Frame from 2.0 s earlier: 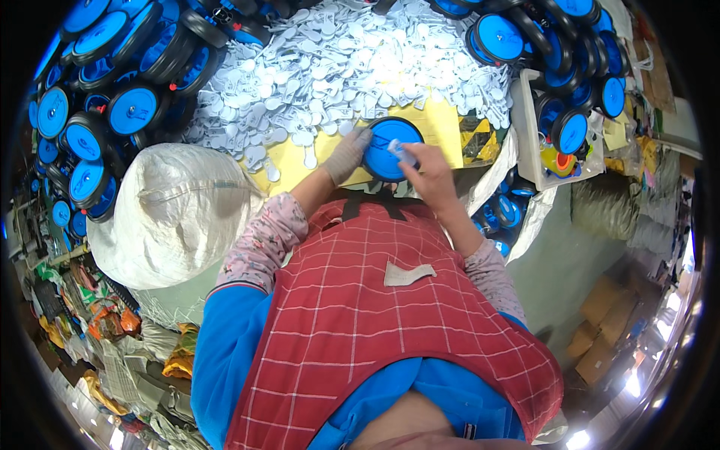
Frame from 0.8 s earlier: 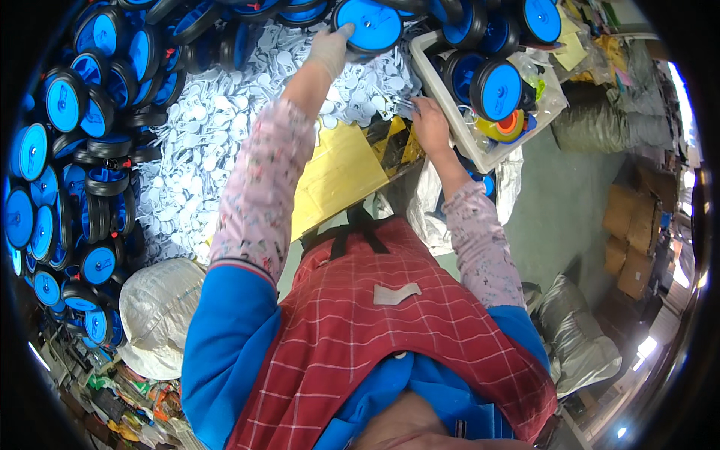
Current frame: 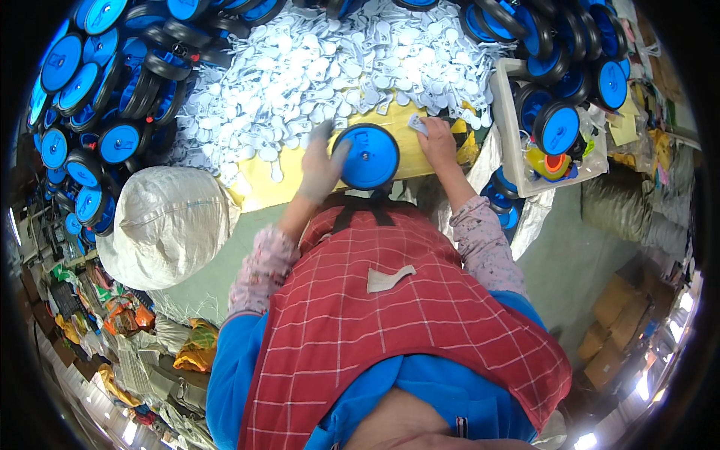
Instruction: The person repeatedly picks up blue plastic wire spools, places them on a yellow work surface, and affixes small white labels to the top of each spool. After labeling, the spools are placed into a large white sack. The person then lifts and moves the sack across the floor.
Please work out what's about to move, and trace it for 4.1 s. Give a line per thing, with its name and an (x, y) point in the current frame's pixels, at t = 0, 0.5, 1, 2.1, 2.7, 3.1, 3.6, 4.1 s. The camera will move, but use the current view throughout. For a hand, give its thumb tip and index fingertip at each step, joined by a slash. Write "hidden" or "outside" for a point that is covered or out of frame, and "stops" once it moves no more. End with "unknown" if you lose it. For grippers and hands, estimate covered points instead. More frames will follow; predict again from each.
blue spool with black rims: (366, 156) (365, 156) (371, 160) (390, 143) (429, 183) hidden hidden hidden
blue spool with black rims: (550, 124) (550, 124) (550, 124) (550, 124) (550, 124) (551, 123) (434, 126) (394, 151)
small white label: (417, 124) (361, 152) (371, 159) hidden hidden hidden hidden hidden
small white label: hidden hidden hidden (378, 140) (418, 180) hidden hidden hidden
small white label: hidden hidden hidden hidden hidden hidden (461, 118) (442, 138)
left hand: (348, 142)/(330, 122) (352, 138)/(362, 134) (359, 153)/(363, 140) (373, 122)/(383, 127) (394, 156)/(397, 143) (550, 128)/(536, 106) (400, 120)/(414, 99) (375, 118)/(370, 112)
right hand: (417, 133)/(422, 118) (364, 165)/(367, 153) (397, 131)/(398, 131) (388, 152)/(382, 139) (428, 165)/(434, 153) (478, 183)/(481, 175) (470, 128)/(471, 117) (441, 143)/(447, 128)

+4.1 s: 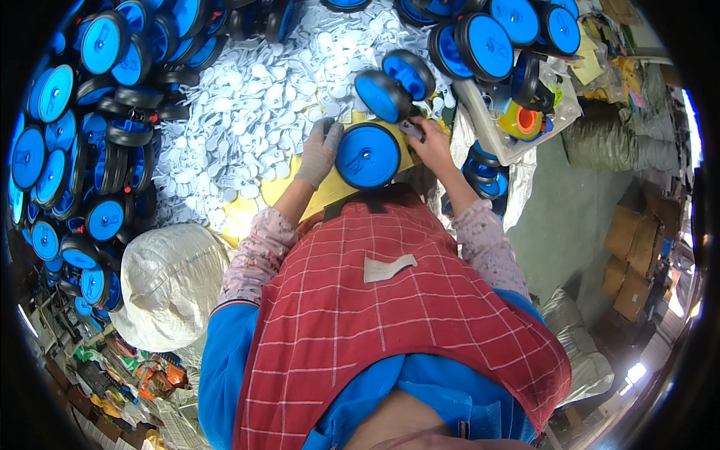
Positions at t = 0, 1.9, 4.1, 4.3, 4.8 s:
blue spool with black rims: (368, 156) (367, 156) (340, 164) (338, 169) (399, 199)
small white label: (412, 130) (361, 155) hidden hidden hidden
small white label: hidden hidden (343, 160) (327, 165) (393, 193)
left hand: (342, 129)/(335, 124) (352, 153)/(341, 153) (326, 157)/(331, 145) (323, 161)/(323, 150) (391, 197)/(388, 177)
right hand: (412, 136)/(415, 119) (370, 163)/(338, 134) (338, 166)/(345, 138) (330, 171)/(345, 133) (391, 206)/(410, 182)

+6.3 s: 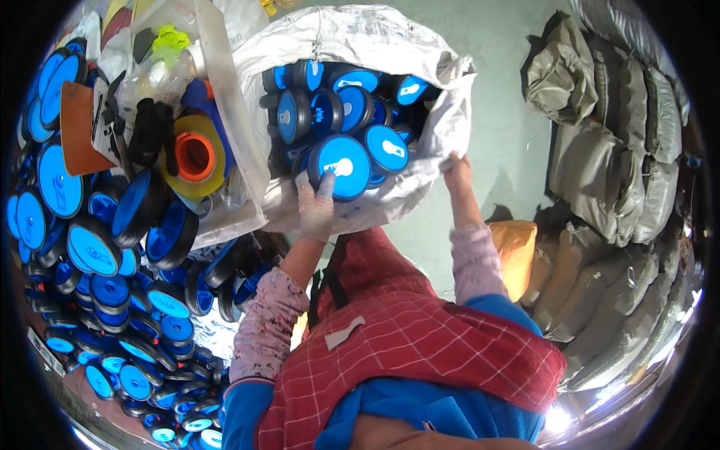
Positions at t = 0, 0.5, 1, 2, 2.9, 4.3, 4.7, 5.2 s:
large white woven sack: (354, 118) (377, 111) (309, 193) (312, 222) stops
blue spool with black rims: (339, 168) (355, 153) hidden hidden hidden hidden hidden hidden
blue spool with black rims: (245, 270) (245, 270) (245, 270) (300, 331) (297, 320) (291, 303) (291, 303) (297, 283)
small white label: (339, 168) (366, 150) hidden hidden hidden hidden hidden hidden
small white label: hidden hidden hidden hidden (227, 200) (288, 320) (289, 320) hidden
left hand: (330, 176)/(314, 167) (367, 185)/(348, 178) (329, 293)/(324, 280) (295, 356)/(293, 342) (290, 345)/(289, 330) (290, 326)/(283, 313) (288, 334)/(282, 321) (323, 310)/(307, 305)
right hand: (453, 151)/(453, 146) (503, 177)/(499, 167) (311, 215)/(297, 204) (252, 291)/(234, 274) (234, 195)/(222, 201) (294, 328)/(261, 320) (269, 312)/(258, 304) (254, 233)/(237, 233)

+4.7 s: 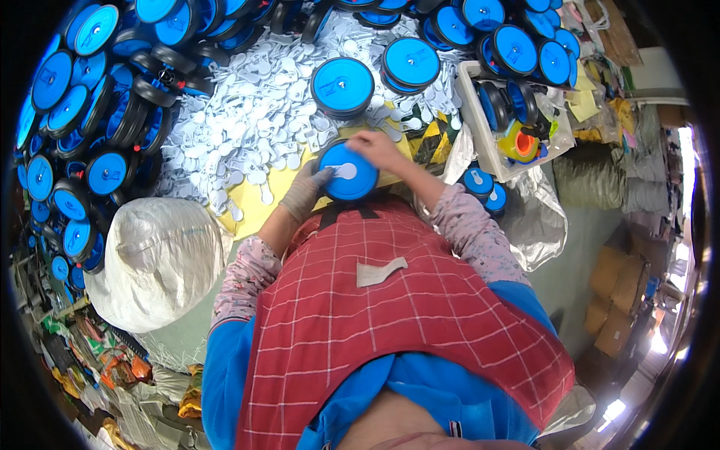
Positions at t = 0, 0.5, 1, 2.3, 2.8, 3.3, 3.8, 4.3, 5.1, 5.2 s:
blue spool with black rims: (342, 88) (342, 88) (342, 88) (352, 160) (360, 165) (357, 166) (361, 168) (354, 167) (356, 171) (388, 176)
small white label: hidden (413, 133) (372, 163) hidden hidden hidden hidden hidden hidden hidden
small white label: hidden hidden hidden (398, 135) (396, 145) (351, 164) (357, 169) hidden hidden hidden
small white label: hidden hidden hidden hidden hidden hidden hidden (376, 108) (350, 174) (379, 183)
left hand: (335, 171)/(332, 162) (329, 206)/(330, 187) (341, 160)/(343, 151) (330, 154)/(333, 146) (334, 157)/(344, 153) (344, 159)/(346, 153) (350, 172)/(344, 161) (325, 190)/(325, 177) (344, 169)/(342, 155) (359, 170)/(361, 158)
right hand: (352, 149)/(352, 135) (414, 140)/(414, 125) (380, 175)/(382, 157) (400, 143)/(399, 132) (400, 153)/(403, 136) (354, 175)/(352, 164) (361, 139)/(363, 133) (381, 110)/(378, 99) (354, 168)/(358, 138) (384, 172)/(383, 150)

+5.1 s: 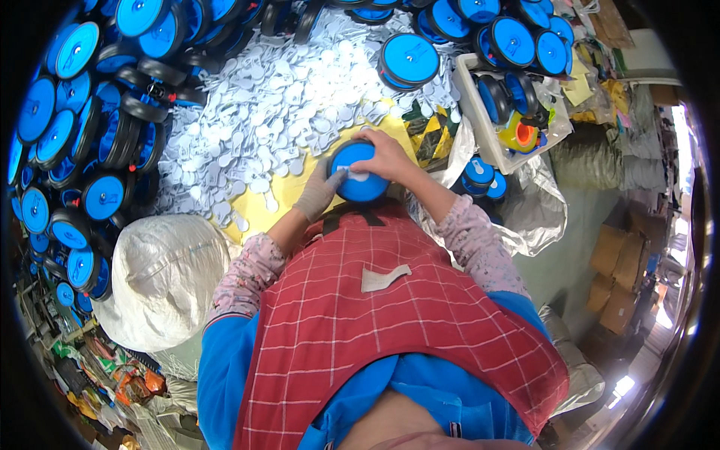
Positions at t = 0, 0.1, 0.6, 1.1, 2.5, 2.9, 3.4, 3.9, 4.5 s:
blue spool with black rims: (360, 171) (394, 176) hidden hidden hidden hidden hidden hidden hidden
blue spool with black rims: (408, 61) (408, 61) (415, 63) (354, 169) (347, 159) (355, 171) (360, 161) (355, 162) (473, 211)
small white label: (354, 174) (385, 183) hidden hidden hidden hidden hidden hidden hidden
small white label: hidden hidden hidden hidden hidden (385, 144) (373, 156) (343, 161) hidden
left hand: (347, 170)/(343, 155) (363, 170)/(363, 156) (396, 61)/(390, 63) (337, 182)/(337, 176) (350, 206)/(352, 188) (329, 190)/(325, 175) (335, 151)/(345, 148) (343, 163)/(342, 151) (482, 94)/(499, 94)
right hand: (358, 169)/(359, 138) (390, 171)/(386, 148) (447, 115)/(450, 109) (409, 148)/(408, 132) (374, 141)/(379, 134) (397, 145)/(391, 133) (383, 165)/(381, 150) (350, 166)/(351, 132) (481, 196)/(477, 189)

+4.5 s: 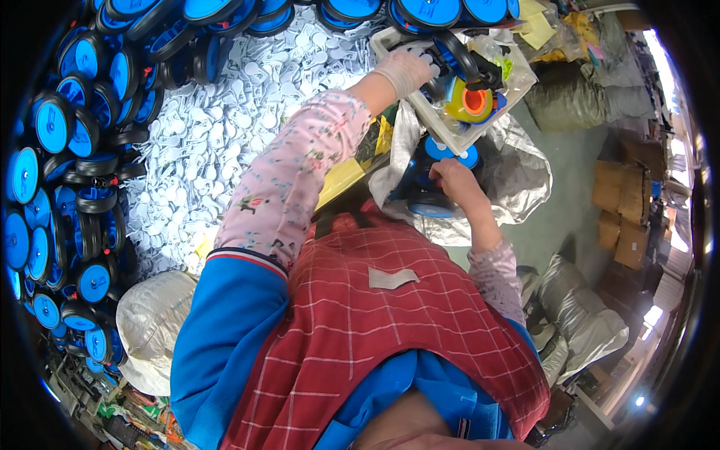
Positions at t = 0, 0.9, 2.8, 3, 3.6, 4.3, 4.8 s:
blue spool with black rims: (441, 65) (291, 194) (294, 181) (307, 181) (309, 171) (356, 186) hidden
small white label: hidden hidden hidden (359, 111) (305, 182) (349, 190) hidden
left hand: (411, 74)/(431, 68) (270, 200)/(276, 193) (299, 204)/(292, 186) (308, 208)/(308, 194) (284, 172)/(293, 168) (290, 153)/(286, 138) (227, 32)/(231, 29)
right hand: (439, 185)/(434, 177) (355, 117)/(350, 111) (330, 135)/(325, 132) (367, 112)/(356, 106) (319, 187)/(309, 176) (351, 175)/(348, 154) (417, 192)/(411, 184)

